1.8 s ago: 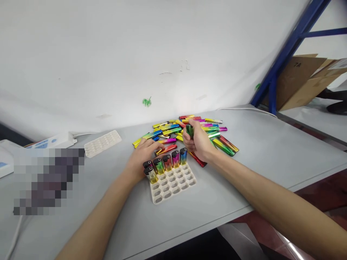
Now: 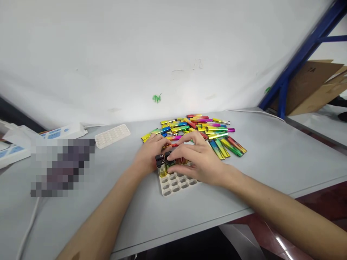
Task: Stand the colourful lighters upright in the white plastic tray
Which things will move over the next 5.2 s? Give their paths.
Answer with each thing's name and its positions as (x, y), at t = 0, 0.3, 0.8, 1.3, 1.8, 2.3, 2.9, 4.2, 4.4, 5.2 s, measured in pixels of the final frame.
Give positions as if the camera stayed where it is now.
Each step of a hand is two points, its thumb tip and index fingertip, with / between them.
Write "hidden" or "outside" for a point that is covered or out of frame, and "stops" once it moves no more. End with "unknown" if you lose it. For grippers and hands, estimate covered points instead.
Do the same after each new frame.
red-gold lighter: (173, 146) (173, 145) (175, 139) (180, 133) (196, 130) (197, 133) (197, 133) (178, 163) stops
magenta-gold lighter: hidden hidden hidden hidden (177, 138) (173, 144) (171, 144) (169, 144) (170, 144) (175, 137)
left hand: (172, 153)/(170, 150) (171, 152)/(170, 150) (171, 140)/(170, 143) (171, 138)/(173, 137) (168, 145)/(173, 141) (170, 144)/(164, 150) (171, 148)/(167, 147) (168, 146)/(166, 147) (168, 145)/(166, 146) (173, 138)/(174, 138)
right hand: (168, 170)/(170, 164) (171, 169)/(173, 163) (191, 129)/(184, 131) (185, 128)/(185, 130) (195, 117)/(193, 135) (195, 122)/(198, 139) (196, 119)/(194, 137) (178, 160)/(179, 155) (179, 164)/(180, 158) (179, 137)/(178, 136)

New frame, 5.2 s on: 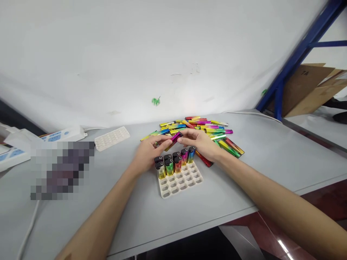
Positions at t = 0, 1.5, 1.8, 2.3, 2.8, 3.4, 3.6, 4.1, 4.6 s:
magenta-gold lighter: (173, 139) (194, 135) (195, 132) (198, 132) (184, 161) (206, 169) (206, 169) (210, 171) (193, 160)
blue-gold lighter: hidden (159, 139) (158, 138) (166, 140) (167, 144) stops
left hand: (171, 140)/(173, 140) (155, 142)/(154, 140) (154, 142)/(154, 137) (162, 142)/(164, 138) (164, 146)/(166, 142) stops
right hand: (178, 139)/(176, 138) (191, 127)/(193, 140) (196, 118)/(189, 134) (199, 116)/(201, 126) (181, 160)/(182, 154) (181, 163)/(182, 154) (179, 156)/(182, 148) (218, 176)/(220, 173) (196, 161)/(191, 149)

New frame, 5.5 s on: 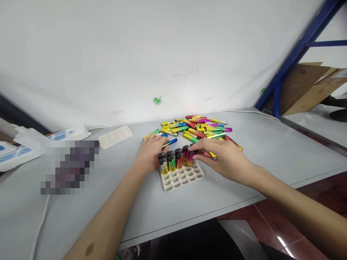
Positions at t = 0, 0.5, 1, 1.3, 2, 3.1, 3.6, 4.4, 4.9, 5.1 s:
blue-gold lighter: (170, 142) (170, 142) (171, 141) (174, 134) (173, 135) (173, 136) (174, 136) (180, 136) (203, 127) (202, 130)
left hand: (167, 145)/(170, 143) (167, 146)/(170, 143) (167, 144)/(171, 141) (171, 138)/(169, 138) (170, 139)/(169, 138) (169, 139)/(168, 138) (169, 140)/(168, 138) (177, 140)/(173, 139) (161, 141)/(160, 138) (161, 142)/(160, 139)
right hand: (195, 156)/(190, 152) (194, 154)/(193, 154) (191, 128)/(188, 128) (181, 132)/(179, 129) (188, 160)/(188, 153) (184, 163)/(190, 152) (181, 163)/(191, 152) (183, 136)/(183, 135) (200, 115)/(201, 127) (199, 119)/(202, 133)

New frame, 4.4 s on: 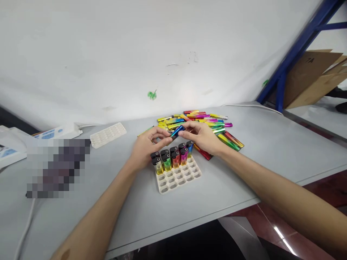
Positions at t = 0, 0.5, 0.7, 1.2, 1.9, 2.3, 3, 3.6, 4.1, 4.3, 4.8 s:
blue-gold lighter: (176, 133) (201, 123) (200, 126) (199, 128) (201, 133) (195, 148) (191, 154) stops
blue-gold lighter: hidden (157, 136) (157, 135) (157, 137) (158, 138) (160, 137) (160, 135) (188, 129) (200, 125) stops
left hand: (173, 138)/(169, 136) (157, 139)/(156, 135) (156, 140)/(156, 137) (158, 141)/(156, 139) (152, 142)/(156, 138) (152, 142)/(156, 137) (156, 140)/(158, 135) (157, 135)/(157, 128) (153, 139)/(153, 139) (153, 140)/(154, 141) (152, 138)/(154, 138)
right hand: (179, 133)/(179, 132) (198, 110)/(198, 123) (197, 115)/(200, 130) (195, 116)/(198, 132) (195, 124)/(201, 131) (194, 144)/(196, 137) (189, 130)/(195, 135) (188, 118)/(190, 124) (201, 107)/(197, 128) (196, 115)/(197, 131) (197, 113)/(199, 132)

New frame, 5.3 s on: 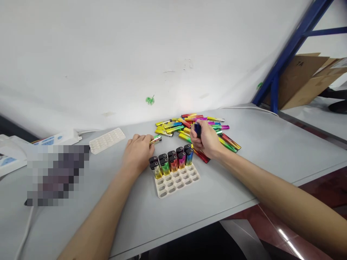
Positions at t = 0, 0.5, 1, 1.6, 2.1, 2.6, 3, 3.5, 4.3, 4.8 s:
blue-gold lighter: (198, 131) (196, 127) (164, 172) (158, 176) stops
silver-gold lighter: (155, 141) (157, 143) (158, 140) (161, 140) (164, 137) (178, 133) (193, 127) (192, 131) (192, 129) (203, 127)
green-gold lighter: (157, 136) (157, 136) (157, 136) (157, 136) (157, 136) (155, 140) (155, 141) (154, 145) (154, 142) (155, 141)
left hand: (153, 144)/(154, 142) (152, 145)/(154, 144) (154, 145)/(156, 144) (156, 146)/(158, 144) (161, 141)/(161, 138) (163, 140)/(162, 137) (156, 144)/(155, 141) (158, 145)/(152, 147) (155, 142)/(155, 142) (153, 144)/(156, 140)
right hand: (195, 120)/(197, 135) (193, 124)/(196, 124) (163, 180)/(160, 174) (157, 180)/(153, 175) (178, 125)/(177, 127) (180, 124)/(182, 126) (194, 112)/(191, 130) (190, 121)/(192, 134) (190, 117)/(186, 133) (197, 110)/(196, 117)

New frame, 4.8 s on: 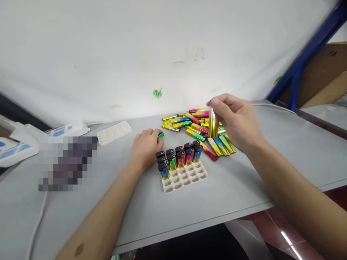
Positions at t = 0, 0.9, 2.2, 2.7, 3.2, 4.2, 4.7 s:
silver-gold lighter: (213, 121) (176, 169) (173, 168) stops
green-gold lighter: (160, 135) (161, 138) (202, 122) (203, 125) (202, 127) (199, 142) (183, 163)
left hand: (159, 138)/(161, 134) (160, 139)/(161, 135) (166, 138)/(164, 133) (166, 142)/(163, 135) stops
right hand: (210, 102)/(207, 110) (169, 178)/(174, 163) (200, 107)/(199, 115) (199, 115)/(202, 129) (199, 113)/(200, 130) (198, 134)/(195, 124) (182, 163)/(185, 154)

